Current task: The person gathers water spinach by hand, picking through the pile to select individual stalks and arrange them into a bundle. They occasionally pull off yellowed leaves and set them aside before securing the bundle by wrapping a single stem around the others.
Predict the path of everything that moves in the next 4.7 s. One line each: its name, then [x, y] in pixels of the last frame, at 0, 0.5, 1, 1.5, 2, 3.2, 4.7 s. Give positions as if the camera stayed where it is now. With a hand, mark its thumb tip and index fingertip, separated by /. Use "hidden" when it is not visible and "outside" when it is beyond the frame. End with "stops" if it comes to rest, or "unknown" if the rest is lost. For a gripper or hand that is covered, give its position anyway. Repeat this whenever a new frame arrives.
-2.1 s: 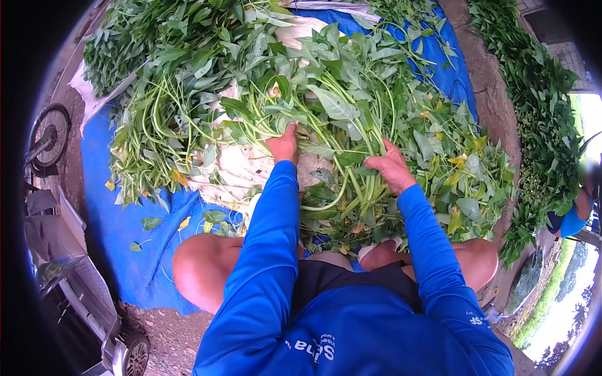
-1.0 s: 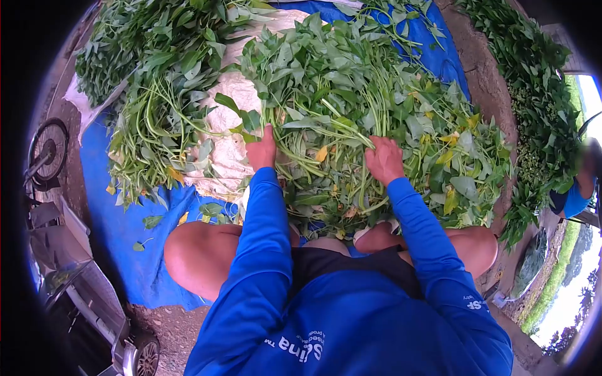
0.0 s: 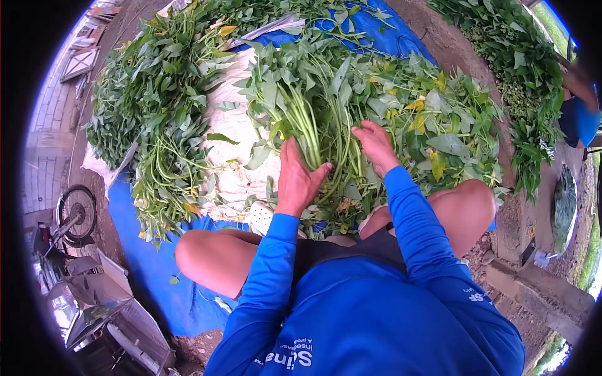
bundle of water spinach: hidden hidden [293, 115] [314, 79] [285, 139] [211, 122] [283, 102]
left hand: [322, 164]/[288, 139] [251, 128]/[233, 111] [220, 158]/[207, 139] [239, 151]/[233, 137] [286, 126]/[295, 136] [202, 110]/[217, 109] [280, 130]/[298, 133]
right hand: [353, 129]/[363, 124] [344, 137]/[342, 136] [316, 142]/[320, 135] [345, 107]/[343, 102] [319, 170]/[319, 154] [374, 132]/[375, 127] [328, 191]/[324, 173]

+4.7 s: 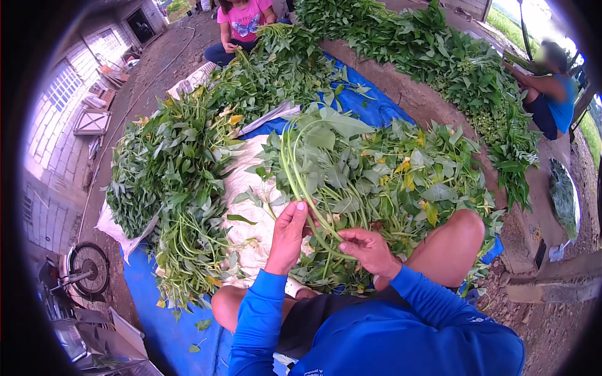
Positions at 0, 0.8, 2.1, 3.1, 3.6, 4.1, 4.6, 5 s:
bundle of water spinach: [299, 183] [268, 191] [217, 207] [293, 198] [244, 208] [237, 210] [230, 212] [225, 208]
yellow leaf: hidden [298, 205] [397, 184] stops
water spinach stalk: hidden hidden [333, 211] [308, 224] hidden hidden hidden hidden
water spinach stalk: hidden hidden hidden hidden hidden [338, 195] [324, 188] [322, 175]
left hand: [301, 204]/[314, 206] [264, 194]/[277, 206] [215, 204]/[227, 212] [291, 198]/[303, 208] [232, 187]/[240, 200] [230, 193]/[237, 206] [225, 195]/[233, 206] [224, 195]/[232, 209]
right hand: [342, 247]/[336, 235] [332, 253]/[324, 249] [333, 231]/[331, 231] [327, 249]/[324, 238] [408, 188]/[418, 179] [353, 218]/[355, 210] [343, 189]/[342, 186] [355, 197]/[348, 194]

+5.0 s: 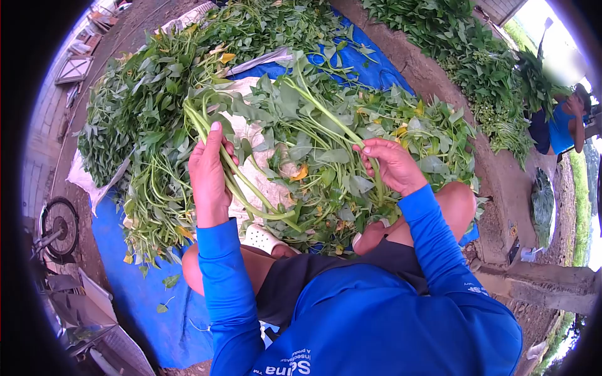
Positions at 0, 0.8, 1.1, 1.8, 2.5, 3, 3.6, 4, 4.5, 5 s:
bundle of water spinach: [214, 139] [302, 150] [276, 148] [272, 130] [264, 134] [244, 130] [236, 127] [226, 136] [219, 139] [251, 126]
water spinach stalk: [331, 118] [311, 167] hidden hidden hidden hidden hidden hidden hidden hidden
water spinach stalk: hidden hidden hidden hidden hidden hidden hidden [315, 148] [314, 123] [300, 129]
left hand: [215, 123]/[222, 141] [309, 145]/[310, 158] [274, 130]/[280, 141] [286, 136]/[288, 148] [265, 130]/[273, 143] [242, 118]/[248, 130] [243, 120]/[249, 133] [230, 122]/[235, 134] [235, 133]/[235, 141] [282, 138]/[273, 140]
right hand: [365, 147]/[356, 143] [321, 190]/[310, 179] [324, 199]/[320, 179] [326, 217]/[332, 217] [338, 164]/[334, 168] [371, 147]/[370, 150] [354, 126]/[357, 124] [332, 162]/[336, 159] [329, 140]/[329, 140] [326, 163]/[325, 153]

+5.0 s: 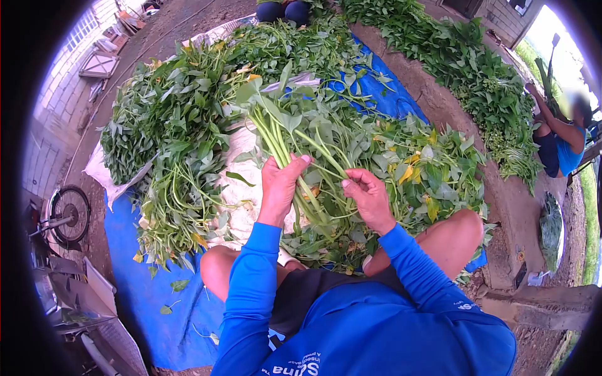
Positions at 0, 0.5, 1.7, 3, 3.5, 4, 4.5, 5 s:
bundle of water spinach: [279, 146] [268, 159] [270, 148] [320, 147] [294, 152] [289, 147] [265, 141] [237, 144]
water spinach stalk: [322, 152] [365, 97] [373, 136] [352, 142] hidden hidden hidden hidden
left hand: [307, 158]/[299, 160] [284, 151]/[281, 157] [286, 147]/[283, 153] [335, 166]/[336, 168] [300, 147]/[303, 157] [296, 144]/[297, 153] [278, 141]/[279, 147] [240, 136]/[245, 144]
right hand: [344, 184]/[343, 175] [372, 136]/[369, 132] [390, 139]/[389, 143] [367, 190]/[360, 178] [358, 197]/[351, 197] [350, 212]/[347, 207] [338, 196]/[347, 208] [358, 206]/[360, 204]

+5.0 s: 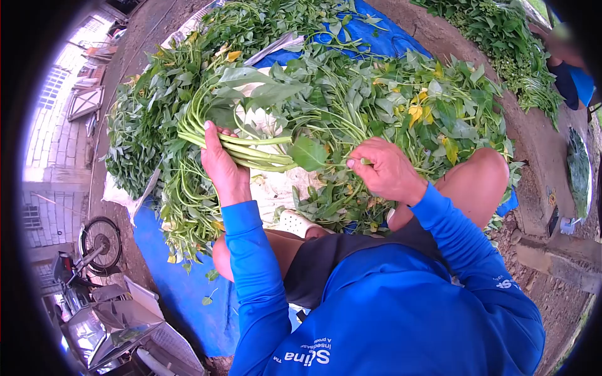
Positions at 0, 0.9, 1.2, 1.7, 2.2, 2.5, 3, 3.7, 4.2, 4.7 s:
bundle of water spinach: [209, 132] [228, 122] [218, 134] [211, 143] [197, 145] [205, 140] [306, 128] [366, 146] [349, 124] [309, 142]
water spinach stalk: hidden hidden [352, 125] [334, 112] [331, 80] [348, 69] [321, 128] hidden hidden hidden
left hand: [209, 123]/[217, 129] [225, 120]/[232, 133] [215, 122]/[223, 133] [209, 128]/[215, 135] [201, 135]/[208, 143] [218, 135]/[224, 139] [324, 144]/[324, 140] [324, 147]/[315, 124] [350, 136]/[344, 140] [322, 150]/[321, 152]
right hand: [354, 164]/[356, 161] [364, 168]/[367, 169] [369, 131]/[369, 130] [357, 121]/[358, 122] [363, 110]/[357, 102] [370, 116]/[366, 105] [332, 178]/[327, 167] [362, 143]/[368, 136] [350, 111]/[333, 95] [355, 195]/[357, 186]

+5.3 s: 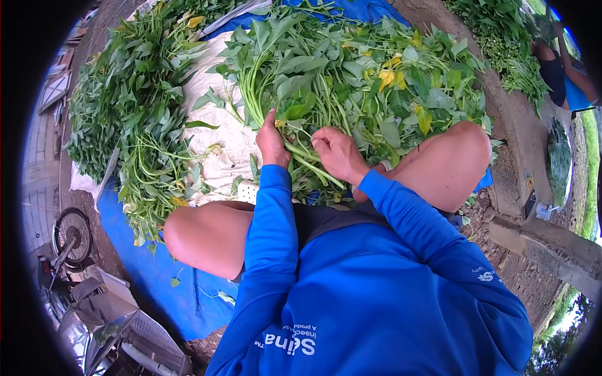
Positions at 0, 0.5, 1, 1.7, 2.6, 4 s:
bundle of water spinach: [261, 105] [251, 105] [241, 97] [216, 117] [207, 140] [248, 119]
water spinach stalk: hidden hidden hidden hidden [292, 72] outside
green leaf: hidden [365, 124] [408, 59] hidden hidden hidden
left hand: [272, 110]/[282, 114] [261, 115]/[267, 118] [247, 108]/[248, 121] [222, 119]/[228, 125] [215, 137]/[227, 145] [260, 121]/[266, 130]
right hand: [315, 141]/[316, 140] [373, 152]/[366, 151] [383, 100]/[376, 100] [363, 133]/[359, 125] [309, 85]/[312, 81] [323, 8]/[334, 13]

